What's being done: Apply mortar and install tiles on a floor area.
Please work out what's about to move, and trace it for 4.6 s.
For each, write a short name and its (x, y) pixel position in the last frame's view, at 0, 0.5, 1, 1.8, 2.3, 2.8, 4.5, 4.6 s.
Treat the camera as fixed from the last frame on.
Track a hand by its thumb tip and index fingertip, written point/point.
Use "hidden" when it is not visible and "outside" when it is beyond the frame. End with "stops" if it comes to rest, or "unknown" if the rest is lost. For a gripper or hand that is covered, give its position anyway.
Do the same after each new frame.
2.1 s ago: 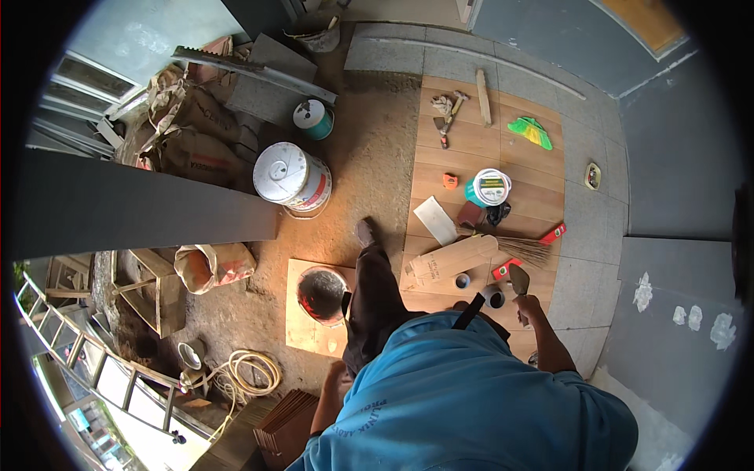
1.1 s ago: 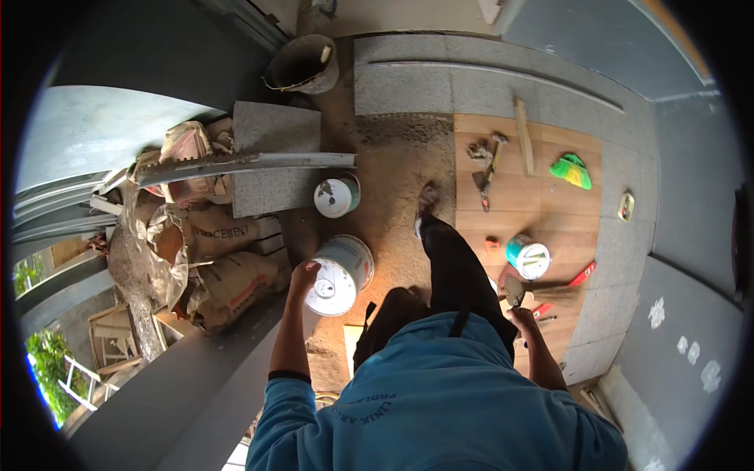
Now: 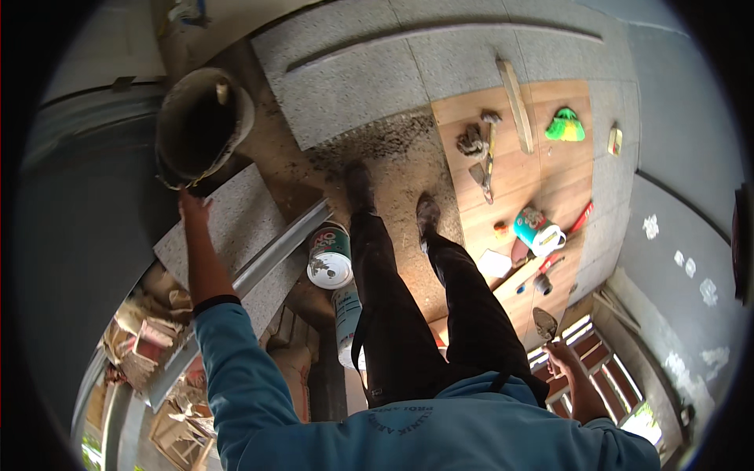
pointed trowel with wooden handle: (547, 331) (534, 333) (516, 357) (459, 382) (442, 400) (410, 408) (527, 399) (529, 398)
mortar-stained bucket with yellow wire handle: (205, 125) (199, 126) (196, 137) (388, 202) (575, 248) (590, 307) (600, 334) (599, 334)
wooden-handled mortar tool: (222, 93) (217, 92) (225, 100) (435, 223) (553, 268) (568, 317) (591, 345) (590, 345)
left hand: (181, 184)/(190, 192) (145, 177)/(154, 176) (125, 146)/(131, 159) (451, 180)/(399, 240) (643, 292)/(632, 294) (638, 342)/(633, 341) (621, 351)/(618, 351) (620, 350)/(618, 351)
right hand: (545, 348)/(547, 352) (531, 349)/(533, 355) (508, 369)/(507, 376) (451, 386)/(444, 389) (435, 403)/(428, 401) (406, 405)/(402, 404) (526, 401)/(523, 401) (527, 400)/(524, 400)

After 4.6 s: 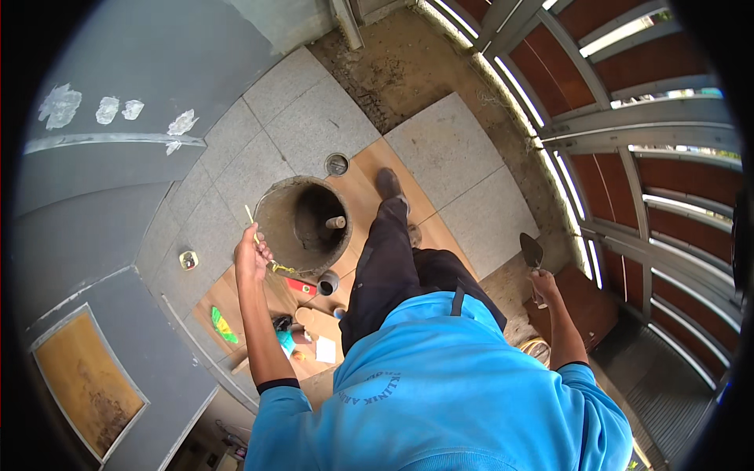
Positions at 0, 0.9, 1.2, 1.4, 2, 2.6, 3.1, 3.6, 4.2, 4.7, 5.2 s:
pointed trowel with wooden handle: (534, 258) (533, 188) (527, 131) (515, 127) (438, 101) (397, 100) (380, 101) (394, 82) (420, 37) (410, 108) (400, 113)
mortar-stained bucket with yellow wire handle: (303, 225) (377, 75) (399, 49) (415, 46) stops
wooden-handled mortar tool: (335, 223) (403, 69) (424, 42) (436, 41) stops
left hand: (252, 222)/(258, 236) (369, 44)/(366, 51) (398, 21)/(398, 26) (413, 22)/(415, 25) (420, 55)/(414, 52) (323, 154)/(317, 149) (310, 134)/(302, 131) (307, 131)/(300, 128) (310, 123)/(301, 121) (313, 130)/(305, 132) (316, 128)/(308, 130)
right hand: (529, 273)/(529, 279) (537, 200)/(539, 206) (530, 147)/(535, 153) (518, 139)/(524, 144) (445, 110)/(448, 109) (402, 100)/(409, 104) (382, 101)/(387, 103) (401, 81)/(403, 86) (420, 42)/(424, 37) (417, 105)/(424, 106) (400, 111)/(405, 114)

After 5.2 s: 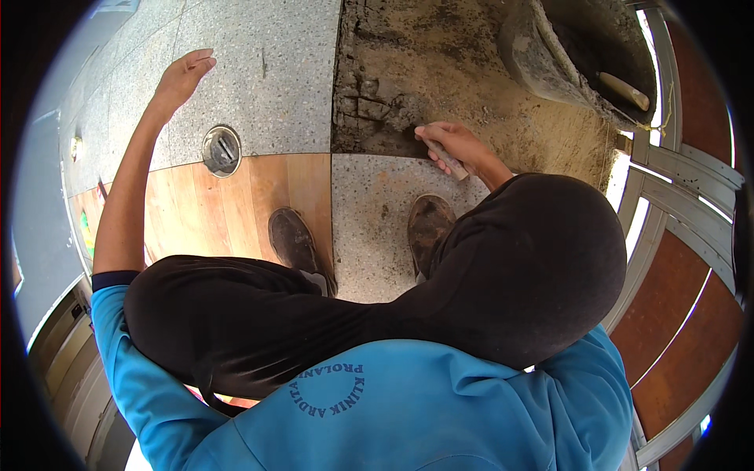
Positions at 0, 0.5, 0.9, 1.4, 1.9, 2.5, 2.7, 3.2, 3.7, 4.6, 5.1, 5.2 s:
pointed trowel with wooden handle: (418, 133) (509, 92) (614, 41) (459, 53) (384, 61) (383, 41) (409, 37) (637, 48) (458, 38) (379, 18) outside (551, 5)
left hand: (212, 60)/(209, 53) (210, 55)/(209, 47) (210, 46)/(209, 37) (213, 54)/(211, 47) (207, 82)/(206, 76) (209, 78)/(207, 75) (211, 72)/(210, 69) (216, 60)/(215, 58) (211, 70)/(211, 67) (212, 79)/(213, 77) (210, 69)/(210, 67) (210, 68)/(211, 66)
right hand: (422, 129)/(425, 142) (532, 119)/(524, 135) (630, 61)/(642, 73) (465, 68)/(467, 79) (381, 56)/(383, 68) (391, 46)/(390, 57) (418, 48)/(414, 60) (640, 70)/(653, 79) (446, 41)/(446, 53) (378, 10)/(377, 19) (497, 5)/(481, 13) (557, 20)/(544, 25)

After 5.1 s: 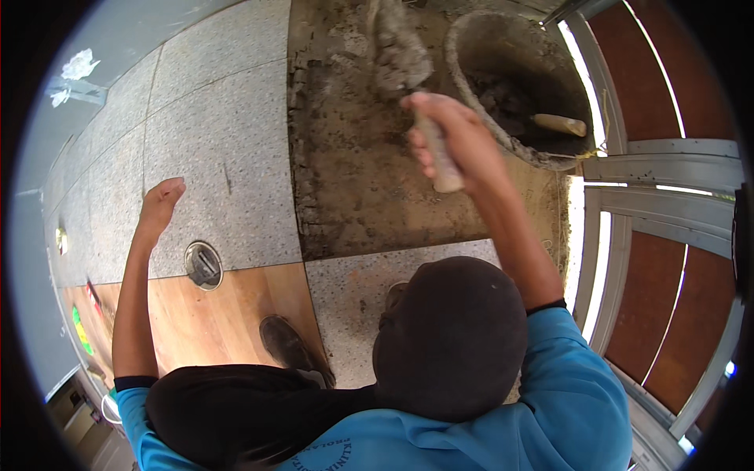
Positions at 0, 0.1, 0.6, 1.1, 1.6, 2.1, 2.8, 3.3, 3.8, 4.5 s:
pointed trowel with wooden handle: (409, 88) (470, 81) (393, 71) (345, 78) (352, 54) (340, 80) (323, 94) (455, 61) (493, 35) (344, 36)
left hand: (181, 187)/(180, 183) (181, 186)/(181, 182) (183, 185)/(183, 181) (181, 201)/(181, 197) (190, 193)/(190, 189) (190, 195)/(190, 192) (189, 197)/(188, 193) (189, 182)/(189, 179) (189, 186)/(189, 181) (188, 204)/(188, 201)
right hand: (421, 99)/(409, 108) (477, 98)/(468, 103) (404, 94)/(416, 83) (360, 89)/(371, 82) (359, 54)/(367, 66) (353, 78)/(361, 85) (331, 96)/(338, 107) (474, 77)/(464, 86) (506, 77)/(523, 72) (354, 43)/(360, 52)

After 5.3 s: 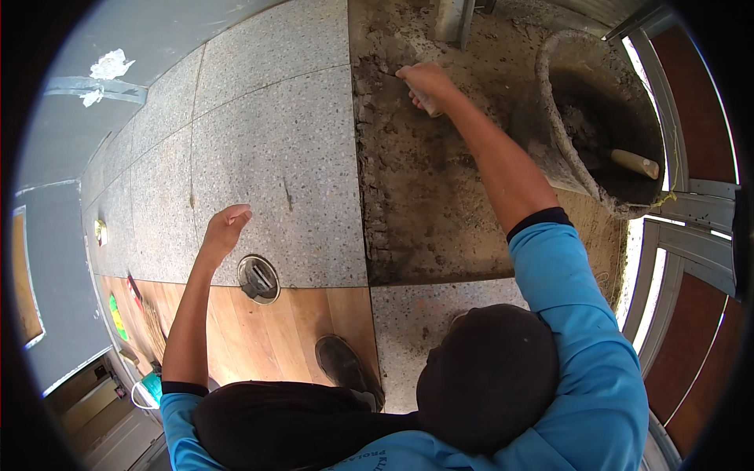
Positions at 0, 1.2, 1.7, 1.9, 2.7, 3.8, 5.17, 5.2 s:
pointed trowel with wooden handle: (401, 75) (420, 101) (650, 138) (651, 144) (404, 84) (406, 62) stops
left hand: (248, 214)/(248, 208) (244, 210)/(244, 205) (247, 193)/(247, 187) (245, 194)/(245, 187) (251, 209)/(250, 203) (257, 207)/(259, 203) (259, 197)/(260, 191) (258, 196)/(260, 190)
right hand: (400, 72)/(408, 84) (435, 105)/(425, 117) (655, 172)/(653, 172) (656, 177)/(664, 184) (430, 98)/(437, 89) (433, 80)/(436, 76) (387, 80)/(388, 76) (389, 80)/(389, 76)

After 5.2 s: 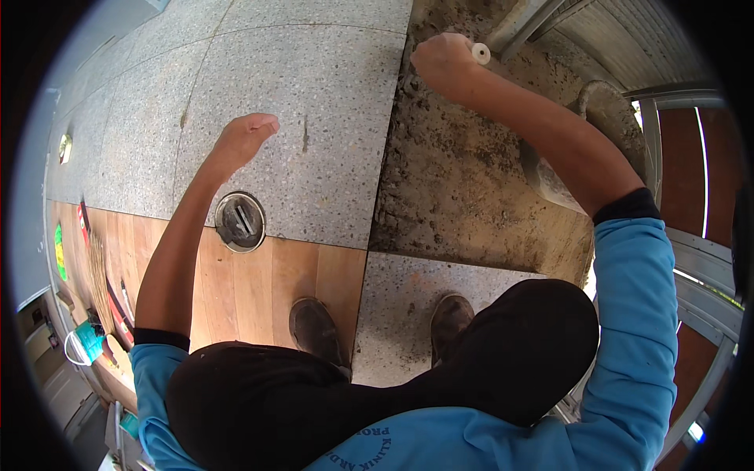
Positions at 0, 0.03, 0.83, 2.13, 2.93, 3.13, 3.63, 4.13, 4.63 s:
pointed trowel with wooden handle: (465, 53) (468, 52) (454, 49) (447, 50) (442, 38) (444, 46) (439, 43) (444, 43) (479, 20)
right hand: (444, 61)/(444, 58) (445, 62)/(446, 59) (471, 70)/(480, 65) (468, 64)/(477, 63) (463, 53)/(473, 54) (465, 59)/(473, 59) (461, 61)/(469, 60) (461, 64)/(465, 62) (455, 39)/(464, 33)

